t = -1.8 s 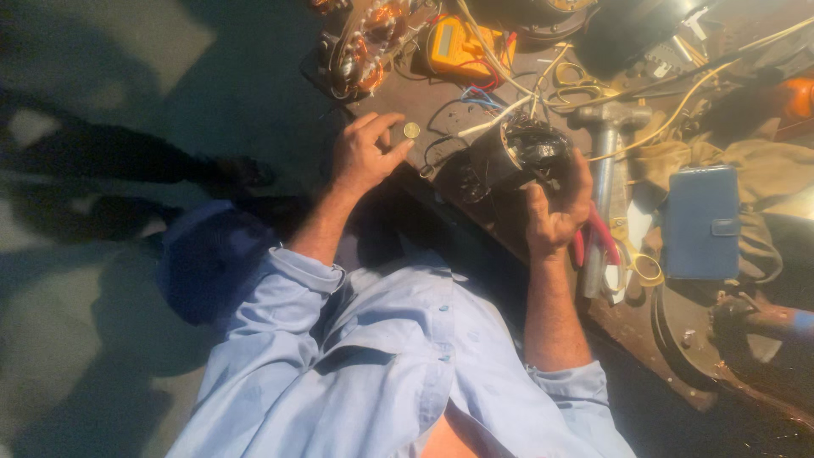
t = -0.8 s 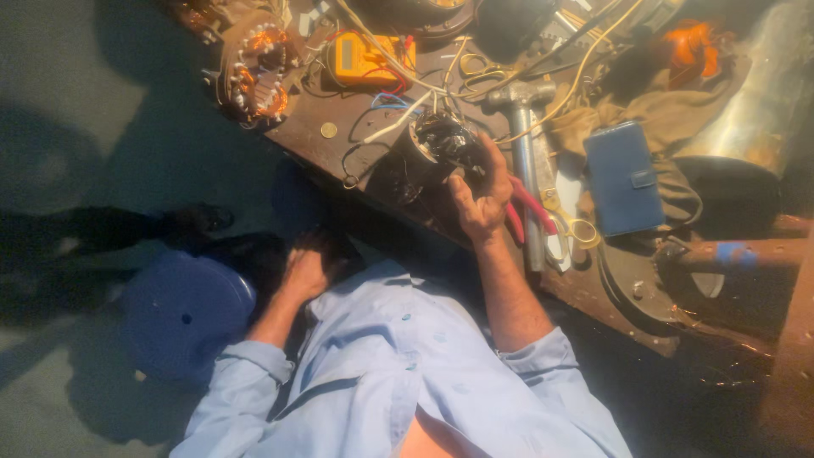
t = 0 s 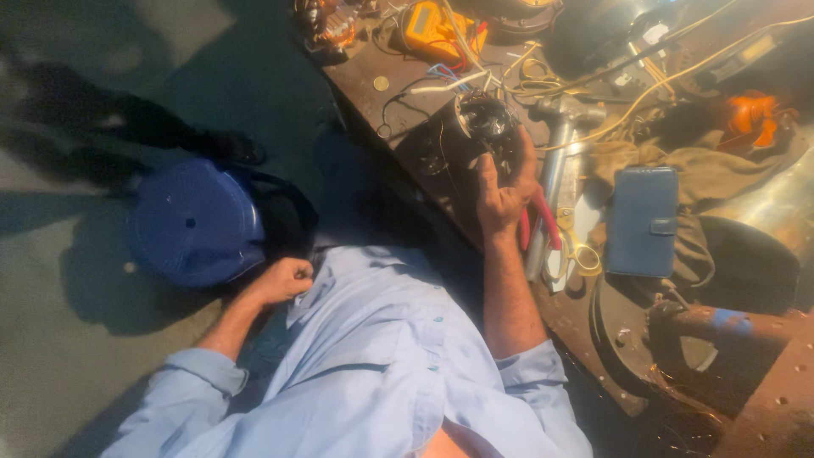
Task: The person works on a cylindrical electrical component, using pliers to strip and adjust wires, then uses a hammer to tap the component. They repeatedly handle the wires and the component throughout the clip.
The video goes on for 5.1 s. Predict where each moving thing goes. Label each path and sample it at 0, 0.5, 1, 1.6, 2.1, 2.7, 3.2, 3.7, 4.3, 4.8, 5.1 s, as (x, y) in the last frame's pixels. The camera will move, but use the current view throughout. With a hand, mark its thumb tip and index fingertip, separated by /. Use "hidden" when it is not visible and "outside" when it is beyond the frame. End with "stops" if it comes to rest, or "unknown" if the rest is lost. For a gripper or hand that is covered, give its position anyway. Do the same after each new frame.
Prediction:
small orange printed matchbox: hidden hidden hidden hidden hidden hidden hidden hidden (309, 280) (341, 126) (362, 73)
left hand: (320, 281)/(317, 281) (345, 268)/(361, 258) (382, 251)/(385, 246) (388, 251)/(390, 246) (378, 242)/(379, 236) (380, 234)/(382, 228) (372, 240)/(373, 234) (365, 291)/(369, 286) (324, 280)/(323, 271) (338, 136)/(333, 123) (366, 71)/(360, 60)
right hand: (484, 156)/(522, 125) (481, 161)/(522, 126) (483, 161)/(524, 123) (490, 159)/(497, 153) (490, 161)/(495, 155) (491, 161)/(494, 155) (491, 162)/(496, 156) (471, 164)/(505, 143) (482, 164)/(503, 143) (490, 162)/(498, 154) (489, 164)/(497, 158)

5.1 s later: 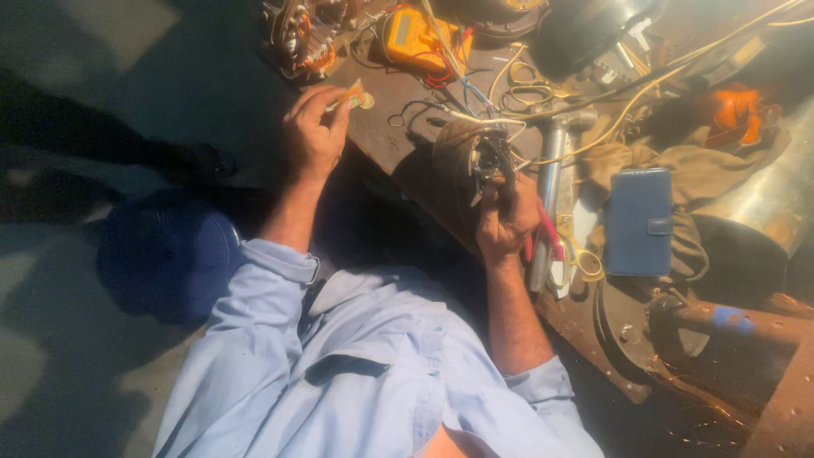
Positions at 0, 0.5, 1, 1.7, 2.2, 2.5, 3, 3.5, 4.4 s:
cylindrical motor stator with lead wires: (471, 155) (469, 154) (461, 142) (461, 142) (461, 137) (461, 139) (462, 180) (457, 179) (439, 193)
left hand: (351, 95)/(344, 84) (330, 90)/(311, 71) (361, 260)/(348, 225) (324, 280)/(324, 280) (338, 295)/(342, 292) (345, 283)/(348, 281) (357, 270)/(359, 269) (365, 265)/(367, 263) (358, 277)/(362, 274)
right hand: (490, 184)/(498, 177) (487, 184)/(506, 162) (457, 295)/(461, 280) (474, 294)/(462, 269) (484, 151)/(499, 121) (495, 175)/(503, 142) (489, 217)/(500, 198) (482, 225)/(495, 206) (463, 243)/(471, 232)

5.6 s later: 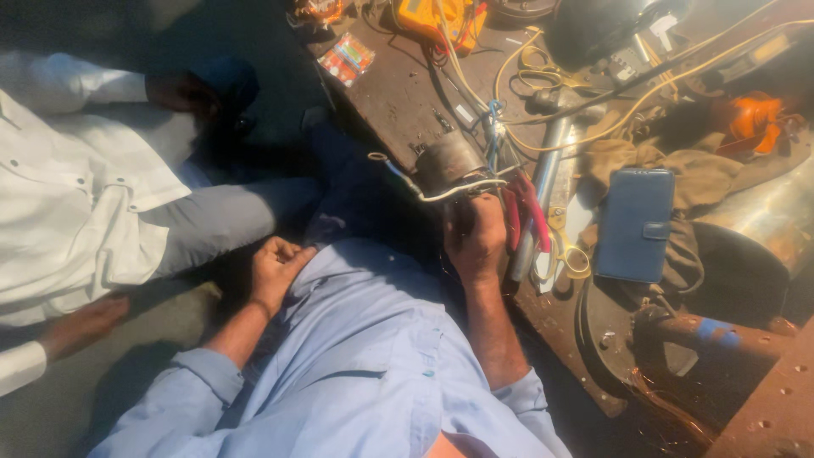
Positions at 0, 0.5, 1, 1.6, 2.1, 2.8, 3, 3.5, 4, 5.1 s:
cylindrical motor stator with lead wires: (453, 170) (460, 165) (451, 163) (458, 151) (464, 150) (467, 169) stops
red lighter: hidden (298, 125) (370, 28) (358, 35) stops
left hand: (313, 249)/(295, 255) (306, 129)/(291, 113) (382, 44)/(366, 33) (473, 127)/(474, 120) (334, 51)/(333, 54) outside outside outside outside outside
right hand: (450, 208)/(465, 197) (458, 205)/(476, 193) (448, 206)/(459, 189) (455, 182)/(472, 171) (466, 187)/(486, 167) (461, 216)/(485, 200) (459, 223)/(477, 213) (352, 240)/(354, 213) (339, 206)/(341, 166) (343, 42)/(350, 39)

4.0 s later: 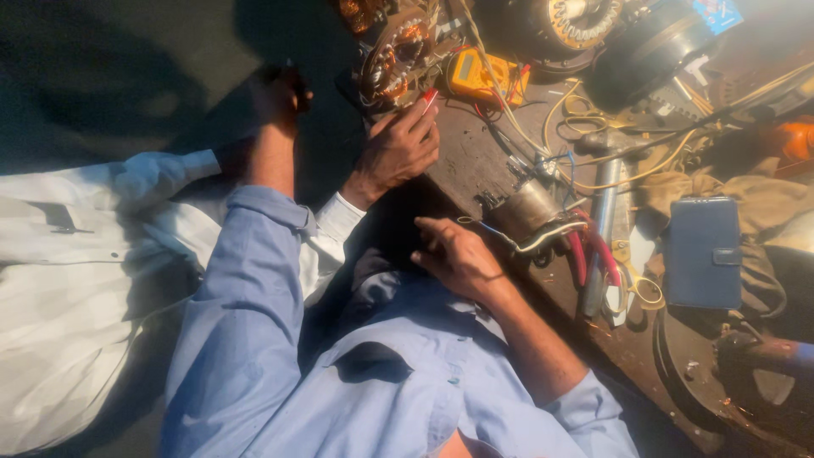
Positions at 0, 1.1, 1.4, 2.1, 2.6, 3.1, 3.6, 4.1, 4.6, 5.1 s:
cylindrical motor stator with lead wires: (530, 214) (530, 214) (530, 214) (530, 214) (530, 214) (530, 214) (530, 214) (535, 215) (508, 186) (482, 174)
left hand: (297, 37)/(301, 55) (368, 49)/(369, 50) (368, 82)/(365, 87) (411, 105)/(406, 103) (438, 194)/(423, 178) (443, 231)/(485, 229) (463, 274)/(463, 253) (536, 217)/(578, 194) (509, 216)/(499, 152) (490, 213)/(473, 143)
right hand: (417, 258)/(417, 221) (407, 112)/(414, 109) (386, 116)/(400, 121) (385, 165)/(396, 142) (498, 326)/(500, 320) (519, 343)/(514, 347) (596, 444)/outside (555, 405)/(567, 377) (560, 253)/(580, 238) (550, 207)/(571, 199)

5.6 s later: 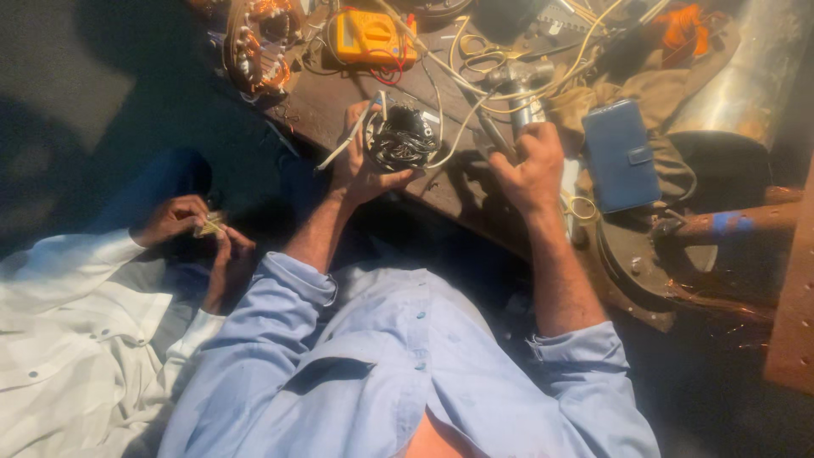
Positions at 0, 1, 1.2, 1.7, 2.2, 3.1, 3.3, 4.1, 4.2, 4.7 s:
cylindrical motor stator with lead wires: (401, 137) (392, 151) (395, 146) (402, 151) (397, 155) (406, 144) (408, 140) (411, 151) (411, 152) (414, 160)
dark-handled metal pliers: (493, 132) (511, 196) (493, 184) (472, 177) (465, 189) (482, 178) (499, 162) (510, 167) stops
left hand: (419, 173)/(381, 105) (416, 188)/(374, 122) (414, 185)/(372, 116) (405, 187)/(412, 113) (377, 178)/(421, 127) (407, 178)/(402, 108) (413, 178)/(402, 103) (428, 182)/(434, 106) (426, 184)/(436, 112) (415, 174)/(429, 119)
right hand: (492, 155)/(516, 150) (521, 255)/(508, 251) (481, 227)/(477, 206) (478, 229)/(469, 182) (486, 221)/(470, 185) (508, 229)/(492, 188) (503, 205)/(508, 167) (428, 168)/(432, 119) (432, 175)/(432, 123) (436, 161)/(441, 150)

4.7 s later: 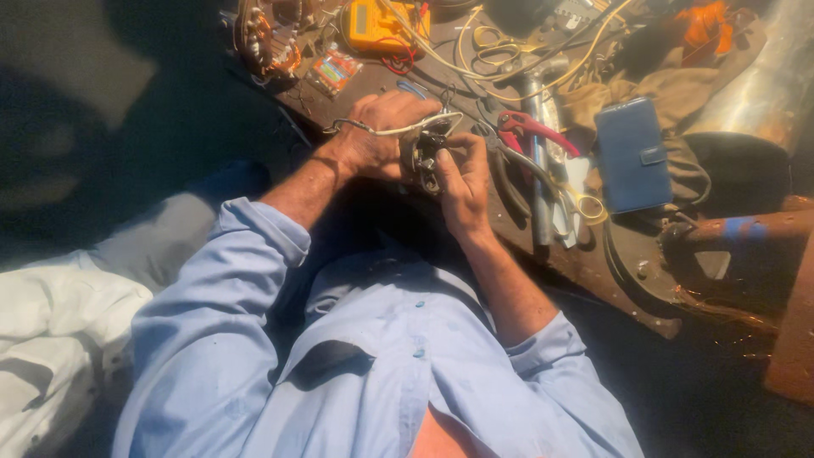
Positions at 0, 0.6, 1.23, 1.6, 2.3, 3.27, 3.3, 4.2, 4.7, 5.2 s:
cylindrical motor stator with lead wires: (420, 150) (414, 149) (415, 153) (409, 155) (414, 135) (410, 138) (412, 138) (419, 142) (424, 149) (416, 124)
bundle of blackened winding wire: hidden hidden hidden (426, 166) (431, 133) (425, 131) (425, 132) (438, 129) (460, 141) (511, 127)
left hand: (420, 165)/(436, 109) (424, 167)/(432, 110) (427, 169)/(429, 112) (423, 170)/(408, 110) (426, 161)/(416, 97) (423, 155)/(415, 87) (423, 155)/(416, 87) (426, 173)/(423, 98) (422, 188)/(420, 109) (414, 166)/(424, 72)
right hand: (441, 153)/(448, 141) (447, 157)/(453, 145) (440, 151)/(439, 140) (439, 197)/(462, 140) (447, 148)/(454, 144) (444, 144)/(443, 123) (444, 141)/(445, 122) (445, 133)/(458, 116) (471, 132)/(483, 120) (560, 119)/(573, 109)

